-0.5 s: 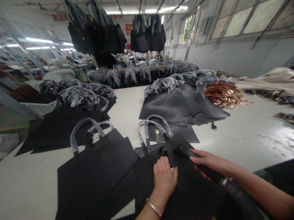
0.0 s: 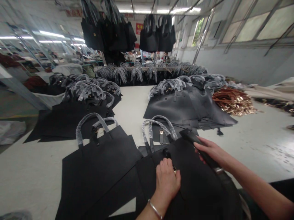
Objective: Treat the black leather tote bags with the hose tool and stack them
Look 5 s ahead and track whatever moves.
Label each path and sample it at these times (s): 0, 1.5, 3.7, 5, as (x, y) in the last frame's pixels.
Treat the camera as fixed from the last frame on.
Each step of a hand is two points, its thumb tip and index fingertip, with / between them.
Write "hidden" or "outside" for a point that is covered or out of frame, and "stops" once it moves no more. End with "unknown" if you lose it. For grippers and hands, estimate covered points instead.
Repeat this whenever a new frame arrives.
black hose tool with flat nozzle: (205, 155) (192, 170) hidden hidden
black leather tote bag: (188, 180) (176, 183) (177, 165) hidden
left hand: (176, 171)/(172, 162) (154, 152)/(150, 147) (151, 151)/(148, 146) unknown
right hand: (191, 144)/(190, 140) (179, 166)/(176, 156) unknown

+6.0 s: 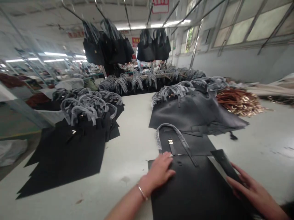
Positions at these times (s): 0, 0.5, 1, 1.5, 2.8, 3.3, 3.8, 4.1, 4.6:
black hose tool with flat nozzle: (232, 175) (233, 176) (224, 170) (218, 182) (172, 173) (190, 175) (205, 176) (217, 182) (220, 192)
black leather tote bag: (186, 189) (203, 201) (203, 201) (203, 201) (203, 201) (190, 189) (189, 181) (197, 207) (204, 216)
left hand: (174, 172)/(174, 158) (207, 205)/(198, 179) (207, 209)/(198, 183) (200, 205)/(198, 195) (201, 205)/(198, 198) (178, 150)/(171, 143) (167, 148)/(171, 146) (175, 169)/(176, 174) (187, 176)/(187, 176)
right hand: (226, 174)/(229, 161) (216, 164)/(211, 165) (209, 160)/(203, 154) (199, 173)/(193, 168) (155, 167)/(155, 161) unknown

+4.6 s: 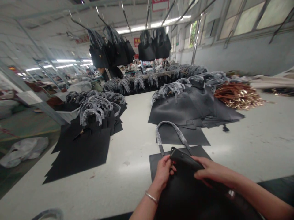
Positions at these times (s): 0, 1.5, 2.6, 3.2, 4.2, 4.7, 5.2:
black hose tool with flat nozzle: (198, 169) (210, 168) (238, 159) (253, 179) (262, 205) (270, 196) (277, 187)
black leather tote bag: (186, 186) (192, 189) (190, 185) (179, 182) (172, 188) (230, 174) (185, 184)
left hand: (174, 158)/(176, 159) (183, 164)/(182, 163) (198, 166)/(197, 155) (182, 156)/(181, 147) (172, 155)/(166, 145) (184, 140)/(182, 135) (152, 143)/(153, 144)
right hand: (197, 178)/(183, 160) (199, 171)/(193, 155) (213, 145)/(215, 151) (232, 166)/(225, 161) (245, 189)/(234, 175) unknown

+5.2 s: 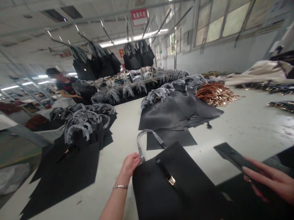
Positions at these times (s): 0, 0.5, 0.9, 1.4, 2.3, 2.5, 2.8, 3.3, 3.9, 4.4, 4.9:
black hose tool with flat nozzle: (250, 174) (201, 175) (190, 166) (191, 149) (187, 168) (186, 173) (181, 172) (165, 165) (164, 153) (166, 163) (163, 170)
black leather tote bag: (175, 189) (171, 190) (171, 190) (171, 190) (168, 196) (166, 197) (159, 193) (161, 189) stops
left hand: (141, 152)/(142, 153) (166, 172)/(157, 163) (166, 172)/(157, 161) (166, 172)/(157, 161) (161, 177)/(151, 163) (158, 175)/(147, 164) (141, 161)/(138, 156) (155, 180)/(159, 174) (160, 185)/(161, 185) (161, 188)/(162, 188) (166, 194)/(165, 195)
right hand: (237, 166)/(234, 155) (187, 168)/(185, 162) (175, 159)/(175, 160) (176, 142)/(177, 142) (175, 163)/(175, 155) (172, 169)/(173, 159) (166, 167)/(168, 160) (151, 163)/(153, 162) (151, 152)/(154, 147) (153, 162)/(155, 161) (151, 170)/(152, 167)

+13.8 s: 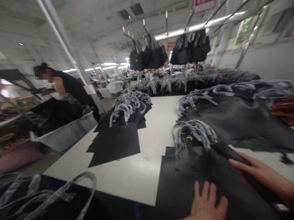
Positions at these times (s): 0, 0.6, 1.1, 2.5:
black hose tool with flat nozzle: hidden (281, 203) (271, 196) (204, 174)
thick stack of black tote bags: (202, 180) (199, 191) stops
left hand: outside/(225, 199) (240, 216)/(231, 190) (241, 216)/(229, 193) (232, 210)/(226, 206)

